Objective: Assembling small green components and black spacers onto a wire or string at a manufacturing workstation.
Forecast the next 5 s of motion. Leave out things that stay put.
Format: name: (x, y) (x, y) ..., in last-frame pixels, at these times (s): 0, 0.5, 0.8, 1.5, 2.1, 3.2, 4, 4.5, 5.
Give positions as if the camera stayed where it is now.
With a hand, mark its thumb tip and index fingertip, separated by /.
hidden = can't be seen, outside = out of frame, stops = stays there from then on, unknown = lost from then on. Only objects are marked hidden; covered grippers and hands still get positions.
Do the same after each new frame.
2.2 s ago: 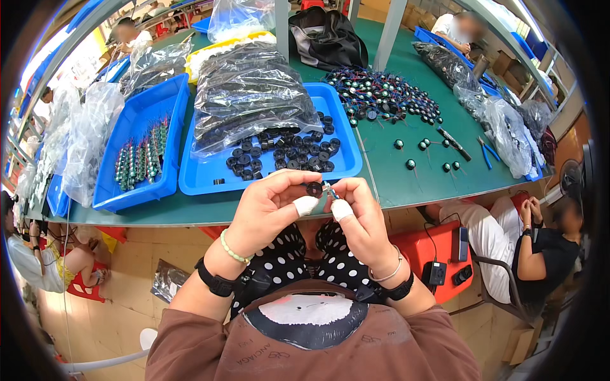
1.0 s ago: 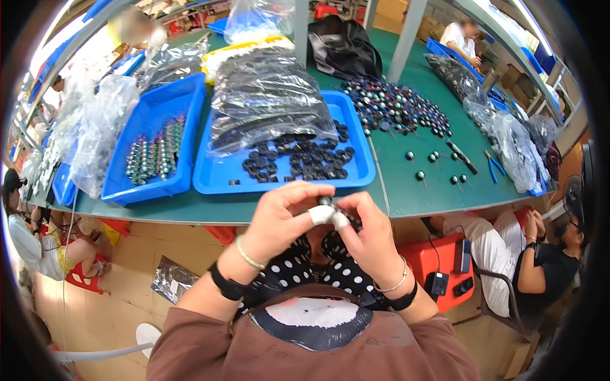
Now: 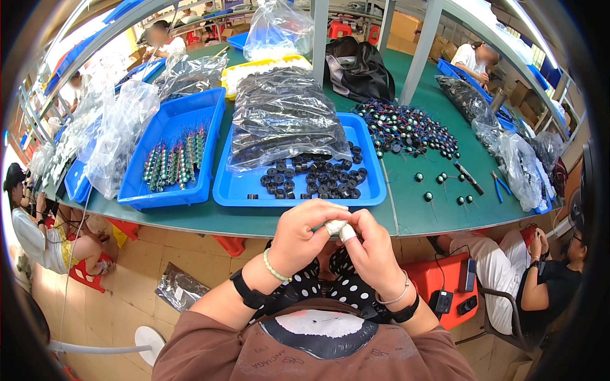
black round plastic cap: hidden hidden hidden (351, 193) hidden (333, 204) (342, 208) (326, 200) (334, 213)
green component with wires: hidden hidden hidden (350, 195) hidden (334, 206) (343, 211) (328, 204) (336, 215)
green component with wires: hidden hidden hidden hidden hidden (398, 193) (370, 182) (375, 190) (369, 194)
left hand: (336, 223)/(347, 216) (338, 212)/(349, 204) (342, 211)/(352, 198) (336, 196)/(345, 186) (318, 189)/(323, 176) (329, 204)/(332, 190) (338, 213)/(341, 201) (321, 204)/(324, 191) unknown
right hand: (345, 230)/(346, 226) (347, 219)/(349, 215) (350, 216)/(353, 215) (348, 207)/(351, 207) (405, 194)/(400, 196) (405, 195)/(404, 190) (378, 189)/(378, 187) (398, 194)/(392, 185) (423, 184)/(416, 174)

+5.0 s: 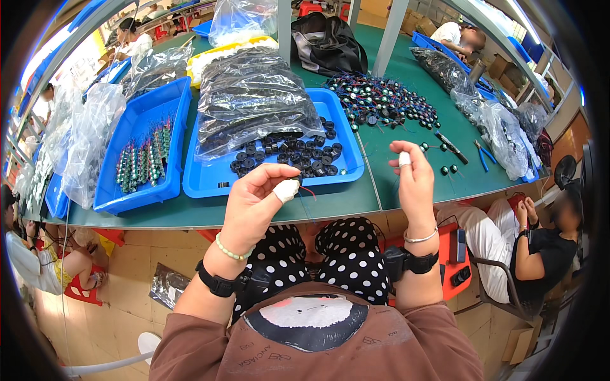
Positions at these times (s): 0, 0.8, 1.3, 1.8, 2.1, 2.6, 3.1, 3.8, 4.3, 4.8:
black round plastic cap: (310, 193) (325, 213) (330, 212) (335, 211) (336, 214) (332, 212) (329, 205) (334, 203) (331, 201) hidden
green component with wires: (311, 196) (326, 213) (331, 213) (336, 212) (337, 215) (334, 213) (330, 207) (334, 205) (332, 201) hidden
right hand: (404, 155)/(394, 145) (324, 218)/(327, 199) (336, 228)/(334, 214) (335, 215)/(336, 205) (333, 221)/(336, 208) (340, 214)/(331, 203) (337, 208)/(329, 199) (336, 208)/(336, 198) (342, 202)/(335, 195) (373, 161)/(366, 153)

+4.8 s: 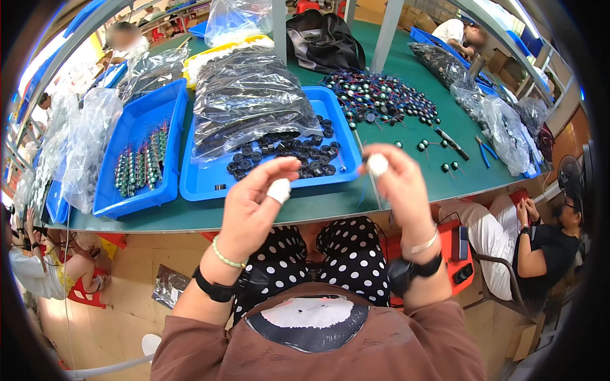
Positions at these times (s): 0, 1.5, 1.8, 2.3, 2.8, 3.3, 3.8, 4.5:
green component with wires: (342, 170) (334, 141) (344, 150) (329, 183) (331, 193) (328, 201) stops
black round plastic cap: hidden hidden hidden (319, 186) (319, 189) (323, 197) stops
left hand: (288, 185)/(296, 161) (310, 185)/(312, 173) (304, 171)/(312, 160) (319, 198)/(326, 172) (316, 203)/(326, 174) (319, 210)/(325, 183) (317, 215)/(327, 191) (317, 215)/(328, 189)
right hand: (374, 160)/(366, 152) (343, 144)/(343, 141) (352, 152)/(345, 152) (338, 182)/(331, 181) (342, 192)/(337, 196) (339, 200)/(336, 203) (338, 201)/(334, 205) (336, 200)/(329, 204)

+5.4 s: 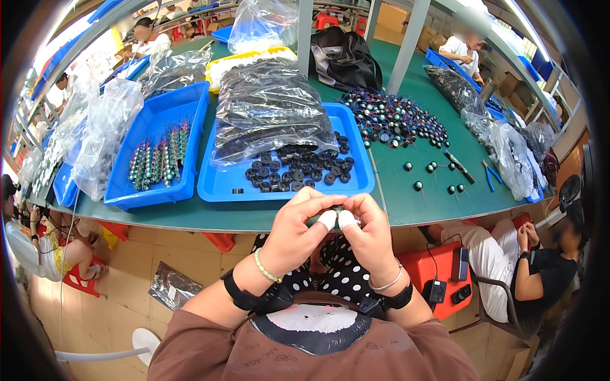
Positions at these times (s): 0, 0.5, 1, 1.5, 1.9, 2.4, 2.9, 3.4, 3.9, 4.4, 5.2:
black round plastic cap: hidden hidden hidden hidden hidden (342, 187) (331, 201) (334, 204) (333, 200) (328, 203) (330, 234)
green component with wires: hidden hidden hidden hidden hidden (362, 195) (344, 200) (341, 205) (337, 203) (335, 215) (331, 235)
left hand: (329, 218)/(342, 199) (328, 214)/(342, 197) (329, 222)/(342, 196) (300, 185)/(308, 167) (324, 179)/(327, 166) (337, 191)/(343, 170) (318, 198)/(334, 187) (323, 201)/(336, 192) (329, 204)/(338, 195) (325, 208)/(330, 193) (324, 236)/(325, 227)
right hand: (340, 221)/(343, 208) (343, 212)/(343, 206) (342, 206)/(334, 210) (397, 116)/(391, 123) (385, 176)/(376, 165) (362, 203)/(356, 191) (350, 215)/(346, 193) (347, 219)/(346, 203) (343, 218)/(347, 205) (332, 228)/(341, 220) (335, 234)/(336, 229)

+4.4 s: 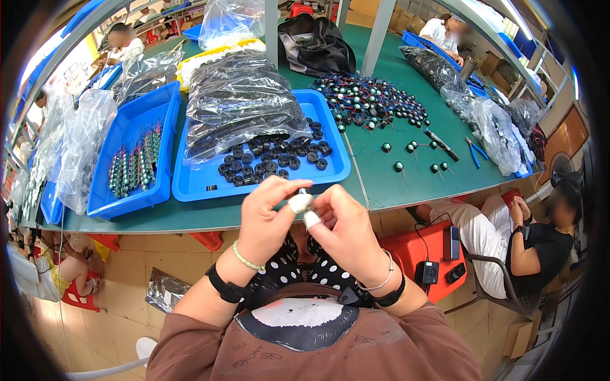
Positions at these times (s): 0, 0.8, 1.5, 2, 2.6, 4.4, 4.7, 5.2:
black round plastic cap: (303, 192) (309, 224) (316, 228) (395, 180) hidden hidden hidden hidden
green component with wires: (312, 204) (310, 225) (317, 228) (396, 182) hidden hidden hidden hidden
green component with wires: hidden hidden hidden hidden hidden (345, 187) (312, 205) (321, 204)
left hand: (300, 198)/(305, 182) (303, 226)/(304, 217) (335, 252)/(340, 194) (291, 206)/(293, 168) (263, 173)/(267, 158) (262, 156)/(268, 145) (307, 214)/(316, 193) (309, 219)/(315, 195)
right hand: (310, 218)/(319, 209) (314, 223)/(315, 218) (321, 238)/(328, 222) (399, 186)/(401, 180) (427, 169)/(427, 171) (354, 195)/(348, 181) (323, 210)/(319, 200) (331, 213)/(325, 197)

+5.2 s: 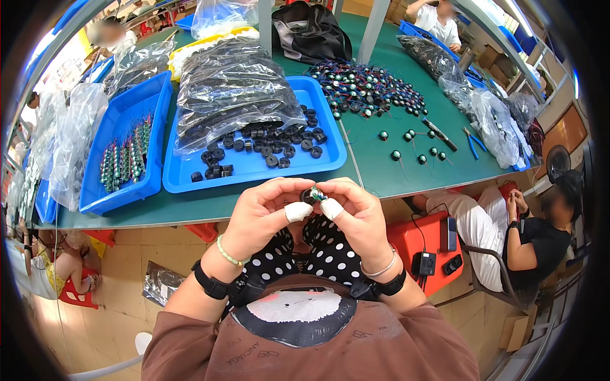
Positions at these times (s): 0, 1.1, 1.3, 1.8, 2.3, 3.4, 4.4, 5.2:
black round plastic cap: (307, 195) hidden hidden hidden hidden (345, 173) (315, 184) hidden
green component with wires: (315, 194) hidden hidden hidden hidden (346, 174) (317, 185) hidden
left hand: (304, 209)/(309, 185) (312, 206)/(317, 193) (310, 204)/(314, 196) (288, 186)/(290, 180) (313, 202)/(323, 192) (281, 186)/(287, 166) (300, 195)/(302, 170) (231, 171)/(226, 166)
right hand: (327, 204)/(320, 187) (323, 208)/(325, 196) (320, 209)/(326, 201) (337, 203)/(337, 188) (320, 206)/(317, 196) (346, 180)/(344, 171) (330, 180)/(320, 169) (337, 192)/(325, 180)

